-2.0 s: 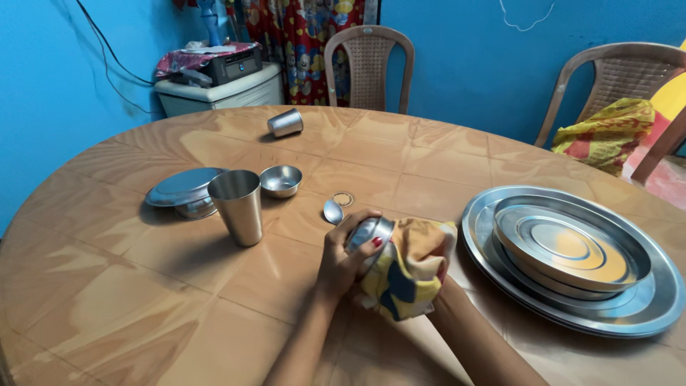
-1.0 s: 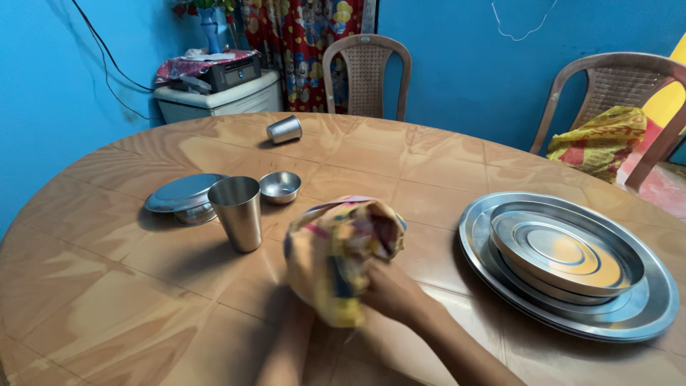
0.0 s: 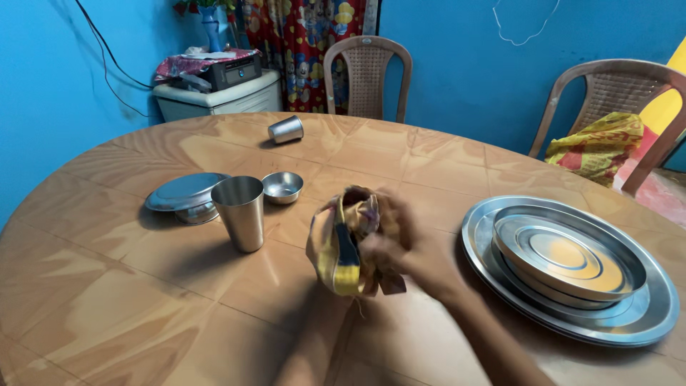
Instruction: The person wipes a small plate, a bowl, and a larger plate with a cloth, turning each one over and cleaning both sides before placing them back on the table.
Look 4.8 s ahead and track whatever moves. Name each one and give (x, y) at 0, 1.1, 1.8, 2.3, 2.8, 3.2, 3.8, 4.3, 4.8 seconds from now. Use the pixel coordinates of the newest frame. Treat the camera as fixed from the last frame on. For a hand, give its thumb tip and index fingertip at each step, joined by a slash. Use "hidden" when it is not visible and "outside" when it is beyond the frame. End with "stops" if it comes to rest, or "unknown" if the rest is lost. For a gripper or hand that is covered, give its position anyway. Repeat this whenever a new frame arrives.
small steel bowl: hidden (358, 236) (343, 226) (374, 225) (388, 228) (361, 222) (394, 233) (382, 235) (343, 226)
multicolored patterned cloth: (354, 241) (371, 240) (368, 225) (385, 254) (411, 246) (374, 245) (425, 232) (417, 234) (435, 217)
left hand: (331, 217)/(351, 208) (351, 212)/(371, 211) (334, 202)/(343, 182) (372, 202)/(387, 216) (397, 235)/(389, 199) (346, 188)/(368, 191) (396, 215)/(404, 207) (394, 241)/(389, 193) (320, 199)/(330, 192)
right hand: (369, 245)/(379, 192) (373, 261)/(381, 230) (368, 250)/(373, 209) (369, 262)/(377, 244) (408, 220)/(398, 224) (373, 264)/(361, 254) (429, 217)/(425, 212) (424, 226)/(415, 224) (461, 194)/(441, 206)

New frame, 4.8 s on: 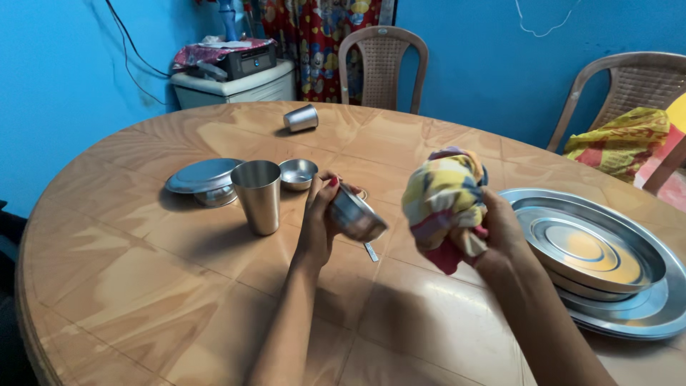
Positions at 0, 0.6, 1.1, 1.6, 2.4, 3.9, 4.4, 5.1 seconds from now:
small steel bowl: (356, 213) (368, 221) (382, 219) (397, 217) hidden hidden hidden (412, 207)
multicolored patterned cloth: (446, 207) (440, 203) (392, 222) (423, 241) (397, 212) (432, 233) (411, 240) (428, 284)
left hand: (334, 186)/(343, 180) (356, 185)/(340, 215) (373, 200)/(367, 198) (383, 183)/(374, 229) (344, 182)/(393, 195) (393, 190)/(392, 228) (369, 191)/(402, 210) (372, 185)/(370, 226)
right hand: (472, 184)/(452, 196) (465, 180)/(454, 179) (376, 257)/(382, 211) (433, 203)/(424, 193) (365, 255)/(367, 217) (421, 217)/(414, 185) (426, 216)/(422, 190) (404, 246)/(384, 248)

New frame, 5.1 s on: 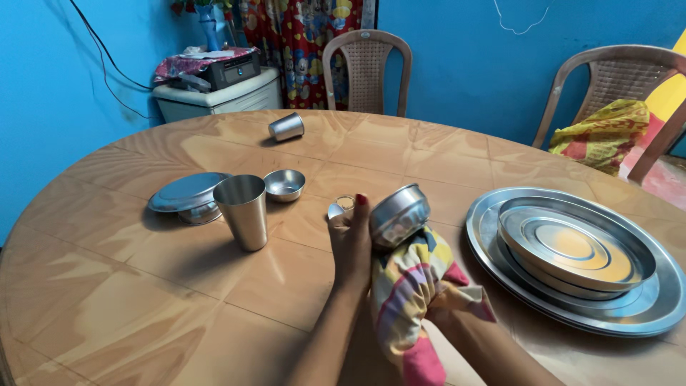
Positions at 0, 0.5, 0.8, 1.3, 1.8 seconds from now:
small steel bowl: (399, 216) (412, 202) (379, 206) (400, 217) (380, 256)
multicolored patterned cloth: (418, 295) (432, 297) (426, 277) (436, 267) (430, 256)
left hand: (357, 195)/(357, 237) (424, 217)/(427, 215) (406, 224)/(403, 226) (381, 186)/(394, 215) (349, 194)/(372, 205)
right hand: (392, 256)/(372, 259) (425, 264)/(403, 269) (424, 225)/(403, 228) (446, 216)/(431, 211) (424, 211)/(402, 205)

